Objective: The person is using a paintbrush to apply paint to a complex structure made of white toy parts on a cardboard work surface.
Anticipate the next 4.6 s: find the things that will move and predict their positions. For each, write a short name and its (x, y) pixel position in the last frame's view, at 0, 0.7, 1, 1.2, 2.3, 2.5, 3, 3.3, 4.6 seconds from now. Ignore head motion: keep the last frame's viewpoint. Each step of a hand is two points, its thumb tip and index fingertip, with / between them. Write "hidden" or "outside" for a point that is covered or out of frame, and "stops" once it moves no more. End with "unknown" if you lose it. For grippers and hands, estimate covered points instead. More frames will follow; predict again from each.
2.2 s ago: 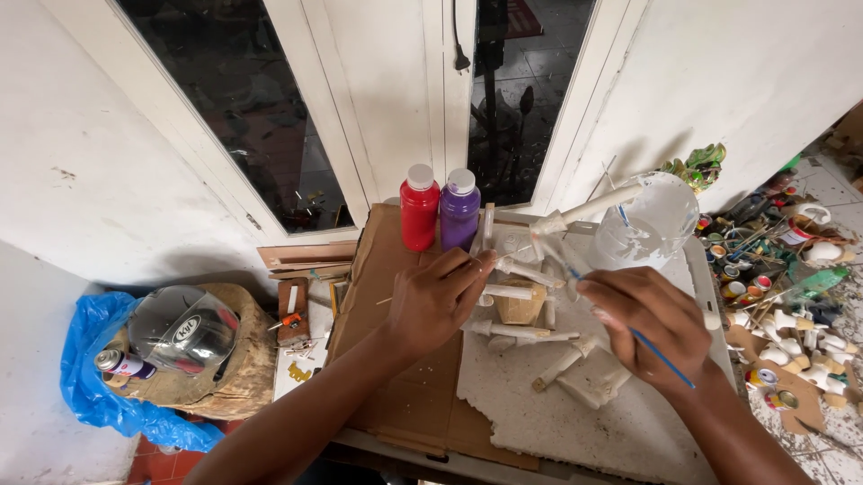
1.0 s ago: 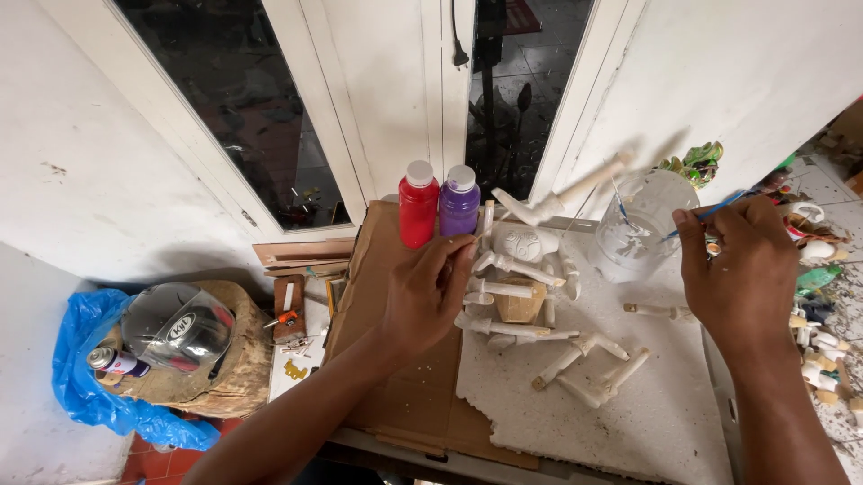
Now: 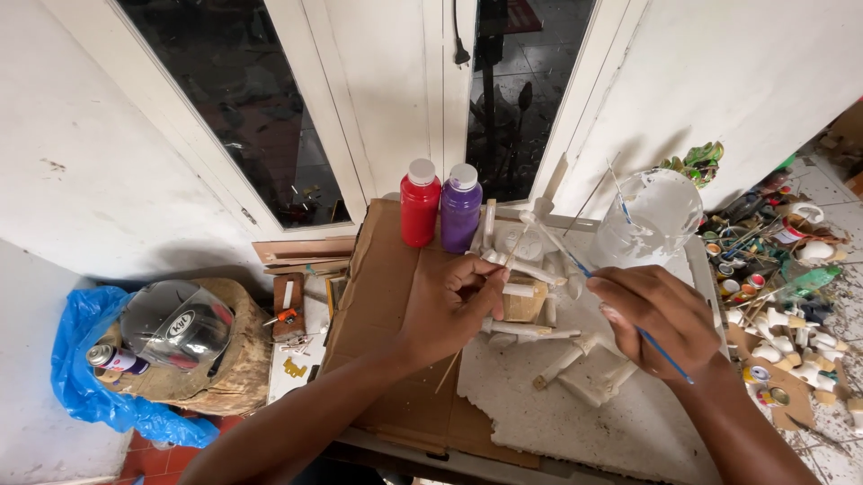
blue-handled paintbrush: (614, 302) (586, 293) (590, 294) (591, 294) (585, 301) (571, 295) (566, 293) (578, 299) (619, 276)
left hand: (505, 276)/(504, 291) (505, 275)/(505, 291) (504, 274)/(502, 293) (503, 275)/(503, 291) (506, 282)/(511, 280) (505, 285)/(510, 281) (505, 281)/(511, 281) (507, 279)/(511, 281) (486, 271)/(498, 264)
right hand: (611, 307)/(594, 285) (582, 295)/(567, 278) (587, 290)/(571, 275) (584, 295)/(572, 280) (582, 295)/(568, 292) (565, 289)/(549, 285) (561, 288)/(550, 285) (572, 294)/(559, 289) (607, 267)/(590, 264)

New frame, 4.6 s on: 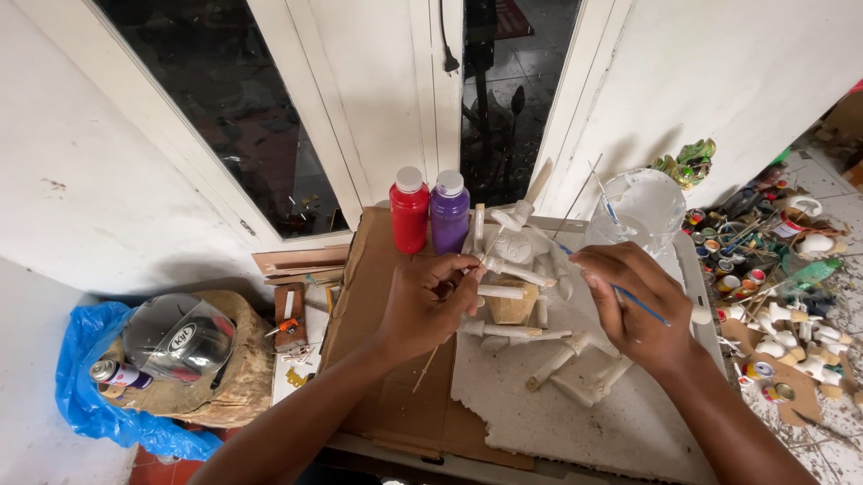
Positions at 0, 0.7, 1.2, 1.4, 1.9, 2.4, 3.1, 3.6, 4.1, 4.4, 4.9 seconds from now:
blue-handled paintbrush: (600, 276) (723, 227) (688, 214) (689, 214) (649, 290) (600, 289) (598, 299) (617, 282) (598, 296) (607, 295) (599, 297)
white bent toy limb on a skewer: (520, 213) (504, 210) (520, 216) (524, 221) (525, 224) (525, 226) (529, 226) (531, 224) (543, 230) (540, 227) (525, 220)
right hand: (588, 268)/(572, 264) (708, 218)/(695, 219) (671, 209)/(684, 235) (679, 204)/(685, 220) (651, 295)/(636, 281) (597, 297)/(586, 276) (592, 290)/(574, 282) (615, 286)/(602, 266) (589, 298)/(577, 282) (596, 299)/(585, 286) (591, 299)/(577, 282)

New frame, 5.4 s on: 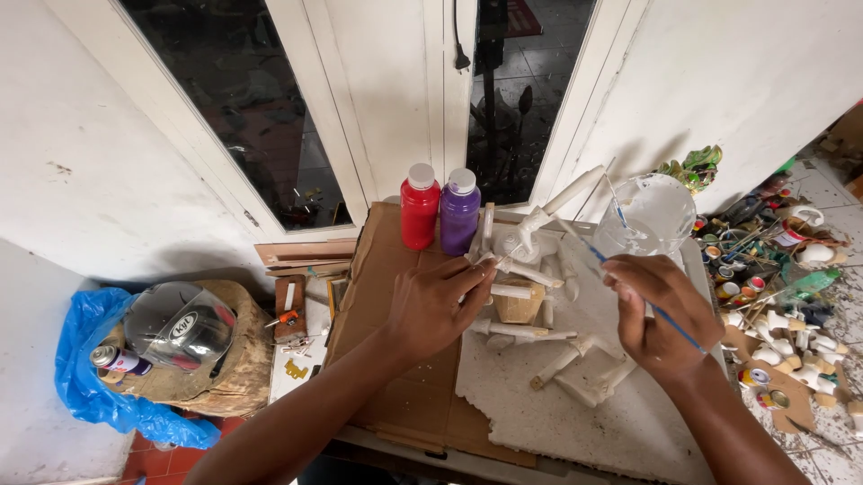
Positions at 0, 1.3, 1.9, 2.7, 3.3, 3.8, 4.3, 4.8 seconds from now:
blue-handled paintbrush: (628, 282) (630, 272) (641, 269) (634, 265) (648, 274) (683, 265) (693, 216) (748, 261)
white bent toy limb on a skewer: (535, 220) (533, 217) (539, 224) (543, 227) (540, 224) (535, 219) (544, 236) (537, 228)
left hand: (488, 276)/(495, 266) (490, 277)/(497, 267) (491, 281)/(502, 271) (483, 270)/(490, 260) (475, 263)/(482, 254) stops
right hand: (626, 284)/(612, 269) (632, 274)/(614, 258) (648, 266)/(625, 255) (636, 264)/(614, 252) (650, 272)/(627, 261) (690, 260)/(665, 252) (680, 210)/(687, 227) (738, 244)/(721, 232)

